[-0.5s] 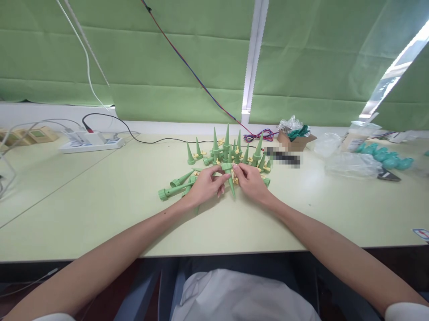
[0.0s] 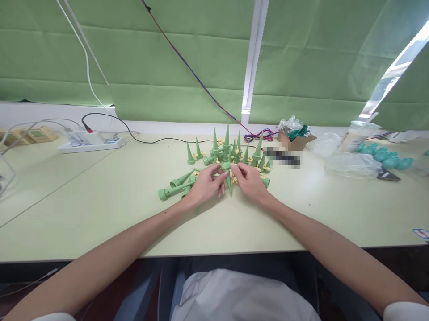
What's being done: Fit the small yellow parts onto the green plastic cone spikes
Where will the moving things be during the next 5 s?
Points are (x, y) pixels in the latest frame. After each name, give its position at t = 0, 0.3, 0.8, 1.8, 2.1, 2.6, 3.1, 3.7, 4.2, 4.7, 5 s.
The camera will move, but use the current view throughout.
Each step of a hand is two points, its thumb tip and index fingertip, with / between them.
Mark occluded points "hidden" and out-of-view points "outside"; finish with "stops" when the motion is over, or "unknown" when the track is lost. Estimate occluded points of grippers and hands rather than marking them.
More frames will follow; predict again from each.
green plastic cone spike: (228, 177) (229, 181) (227, 181) (224, 191) stops
left hand: (233, 172)/(227, 174) (234, 173)/(232, 165) (232, 177)/(231, 166) (228, 181)/(229, 176) (229, 182)/(231, 178) (229, 182)/(231, 178) (224, 167)/(226, 170) (231, 171)/(230, 171) (232, 169)/(226, 173) (229, 168)/(225, 174) (227, 167)/(225, 175)
right hand: (231, 165)/(241, 178) (230, 166)/(236, 181) (231, 165)/(238, 180) (241, 172)/(233, 167) (242, 175)/(233, 169) (238, 176)/(231, 172) (230, 170)/(229, 169) (229, 169)/(228, 168) (230, 168)/(227, 168) (228, 169)/(228, 173) (229, 169)/(229, 174)

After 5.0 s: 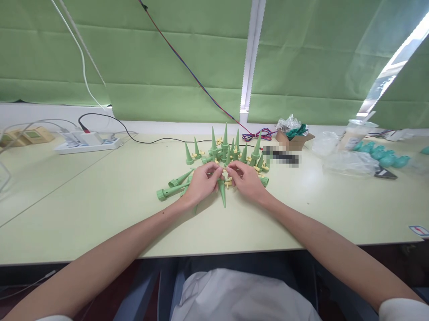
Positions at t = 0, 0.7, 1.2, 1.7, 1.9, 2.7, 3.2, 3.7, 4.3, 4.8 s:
green plastic cone spike: (222, 188) (222, 187) (219, 181) (219, 180) (219, 180) (220, 181) stops
small yellow plastic valve: (225, 170) (231, 168) (232, 165) (231, 166) (231, 166) (226, 171) stops
left hand: (226, 166)/(223, 175) (227, 189)/(229, 180) (224, 182)/(224, 171) (222, 180)/(223, 170) (222, 180)/(223, 170) (225, 180)/(224, 171) stops
right hand: (227, 168)/(227, 174) (231, 165)/(231, 170) (233, 165)/(233, 171) (232, 167)/(232, 173) (231, 167)/(231, 173) (228, 171)/(227, 174) (226, 171)/(227, 176) (227, 168)/(238, 181) (226, 173)/(227, 176) (226, 169)/(237, 183)

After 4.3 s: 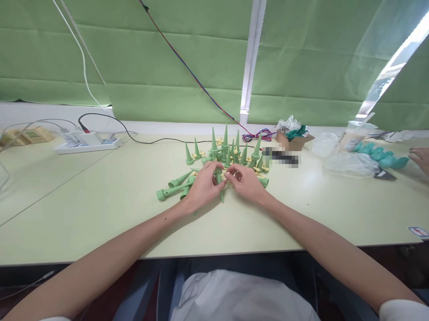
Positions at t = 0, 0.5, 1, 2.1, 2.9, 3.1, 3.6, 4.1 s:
right hand: (226, 174)/(227, 176) (226, 170)/(237, 184) (226, 174)/(228, 179) (226, 173)/(233, 181) stops

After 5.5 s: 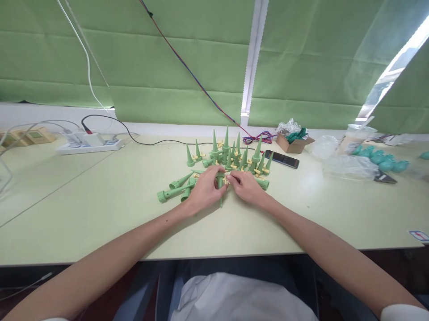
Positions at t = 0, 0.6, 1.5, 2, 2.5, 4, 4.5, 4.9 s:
green plastic cone spike: (221, 185) (222, 185) (222, 175) (199, 155) (196, 161) (197, 157) stops
green plastic cone spike: hidden hidden hidden (205, 174) (205, 174) (207, 171) (227, 175) (228, 170)
left hand: (227, 184)/(226, 176) (229, 183)/(227, 175) (226, 178)/(229, 175) (202, 161)/(202, 162) (196, 161)/(195, 159) (200, 171)/(205, 171) (216, 169)/(222, 170) (230, 164)/(224, 169)
right hand: (228, 176)/(236, 186) (229, 172)/(237, 184) (233, 166)/(241, 182) (233, 169)/(236, 186) (232, 170)/(236, 186) (230, 171)/(236, 187) (223, 179)/(224, 175) (222, 181)/(230, 176)

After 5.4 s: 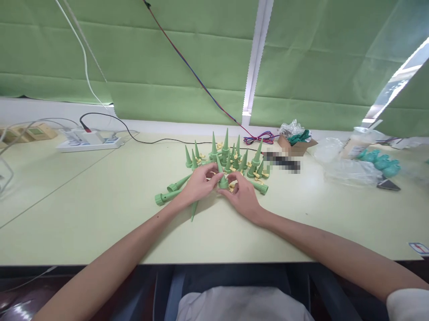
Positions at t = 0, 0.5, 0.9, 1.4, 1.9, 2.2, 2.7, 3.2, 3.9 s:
left hand: (226, 173)/(220, 178) (222, 180)/(218, 182) (224, 184)/(224, 186) (226, 187)/(221, 191) (223, 185)/(220, 187) (222, 180)/(216, 182) (223, 178)/(214, 181) (223, 178)/(214, 181) (223, 181)/(220, 183)
right hand: (219, 189)/(228, 181) (238, 176)/(234, 178) (235, 185)/(228, 182) (235, 186)/(230, 184) (235, 182)/(229, 181) (231, 183)/(226, 184) stops

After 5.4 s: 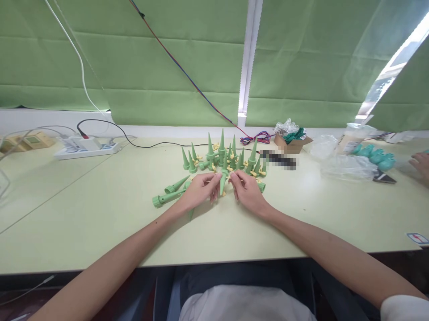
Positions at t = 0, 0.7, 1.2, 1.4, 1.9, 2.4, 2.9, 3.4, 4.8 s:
left hand: (225, 175)/(218, 191) (228, 187)/(219, 189) (222, 171)/(225, 191) (224, 172)/(222, 191) (229, 187)/(224, 187) (227, 187)/(229, 186) (222, 176)/(222, 176) (226, 181)/(220, 190) (228, 188)/(217, 191)

